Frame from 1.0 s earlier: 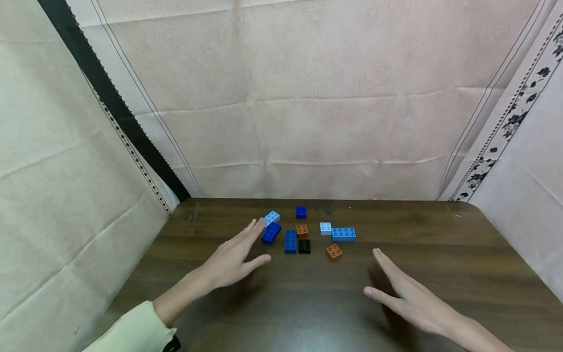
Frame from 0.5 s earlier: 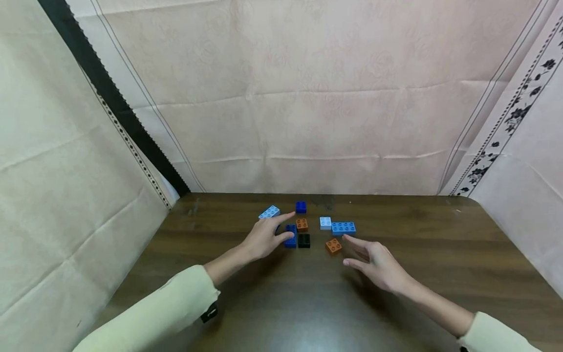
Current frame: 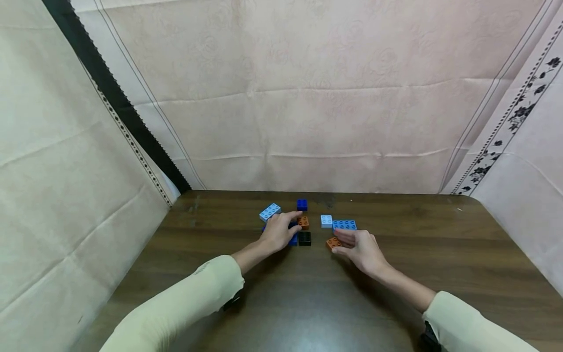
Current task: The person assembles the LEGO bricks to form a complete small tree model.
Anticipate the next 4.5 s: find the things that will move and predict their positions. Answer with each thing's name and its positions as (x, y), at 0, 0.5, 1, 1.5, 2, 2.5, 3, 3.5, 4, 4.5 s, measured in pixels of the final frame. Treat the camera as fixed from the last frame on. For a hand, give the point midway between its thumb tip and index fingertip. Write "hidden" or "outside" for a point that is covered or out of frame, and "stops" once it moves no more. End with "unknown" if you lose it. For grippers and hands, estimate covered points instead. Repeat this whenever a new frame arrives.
orange square LEGO brick: (304, 222) (305, 222) (305, 212) (301, 218) (305, 243) (308, 261) (313, 273) stops
orange square LEGO brick: (333, 243) (332, 245) (330, 247) (322, 255) (317, 265) (317, 273) (316, 283) hidden hidden hidden
left hand: (301, 219) (305, 219) (305, 211) (300, 218) (305, 243) (308, 261) (313, 272) stops
right hand: (332, 239) (330, 242) (328, 243) (319, 251) (313, 261) (312, 270) (309, 278) stops

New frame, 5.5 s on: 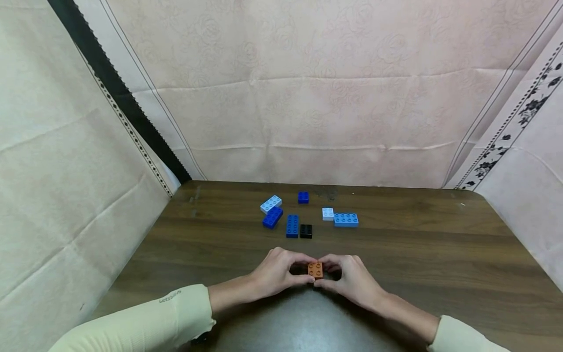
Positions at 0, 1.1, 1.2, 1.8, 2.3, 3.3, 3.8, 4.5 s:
left hand: (314, 270) (313, 272) (313, 272) (313, 270) (313, 270) (309, 221) (308, 223) (308, 227)

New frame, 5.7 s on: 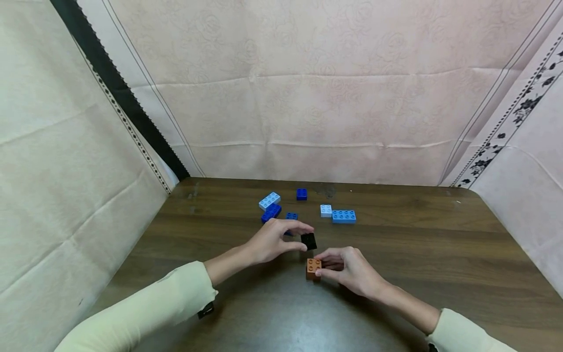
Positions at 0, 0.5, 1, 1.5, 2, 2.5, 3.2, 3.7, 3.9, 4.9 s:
black square LEGO brick: (309, 241) (311, 253) (312, 258) stops
left hand: (308, 240) (311, 253) (311, 257) (313, 260) (314, 261) (313, 262) (312, 263) (311, 263) (311, 263) (287, 215)

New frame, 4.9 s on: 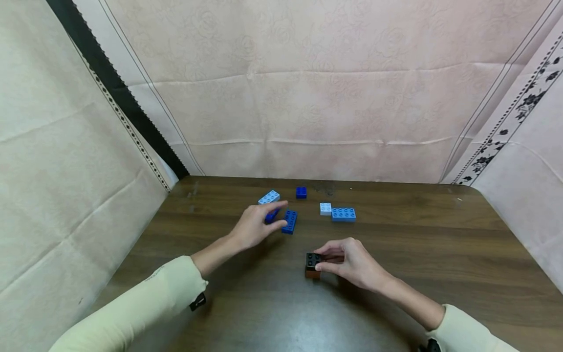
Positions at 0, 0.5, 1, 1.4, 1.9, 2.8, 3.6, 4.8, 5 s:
dark blue long LEGO brick: (272, 214) (272, 214) (272, 211) (274, 210) (275, 209) (297, 243) (299, 257) stops
left hand: (286, 214) (271, 209) (272, 209) (273, 209) (273, 208) (298, 244) (302, 257) (306, 258) (309, 257)

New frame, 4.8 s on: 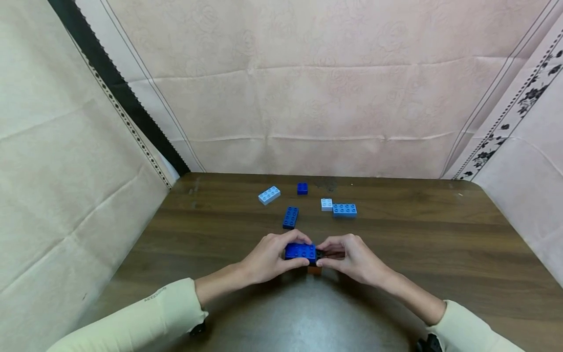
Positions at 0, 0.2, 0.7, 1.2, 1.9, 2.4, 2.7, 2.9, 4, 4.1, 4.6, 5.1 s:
medium blue long LEGO brick: (290, 217) (290, 217) (290, 217) (290, 217) (290, 217) (285, 215) (284, 214) (283, 214) (300, 224) (303, 224) (321, 226) (333, 241)
right hand: (314, 258) (315, 258) (314, 257) (315, 245) (297, 223) (288, 220) (283, 218) (282, 217) (294, 223) (297, 223) (314, 226) (326, 240)

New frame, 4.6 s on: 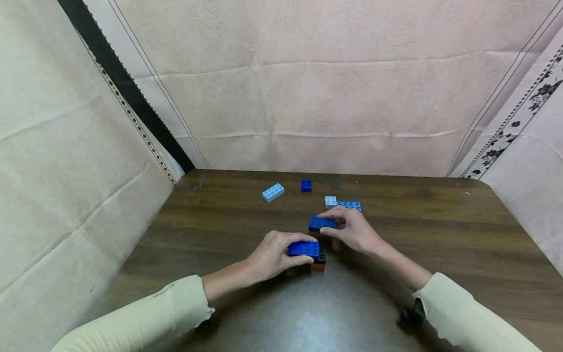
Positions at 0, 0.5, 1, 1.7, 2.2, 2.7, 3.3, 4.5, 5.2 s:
medium blue long LEGO brick: (324, 224) (336, 239) (334, 249) stops
left hand: (313, 250) (313, 251) (312, 251) (312, 251) (313, 251) (314, 252) (312, 252) (269, 188) (270, 190)
right hand: (317, 224) (329, 238) (325, 249) (315, 250) stops

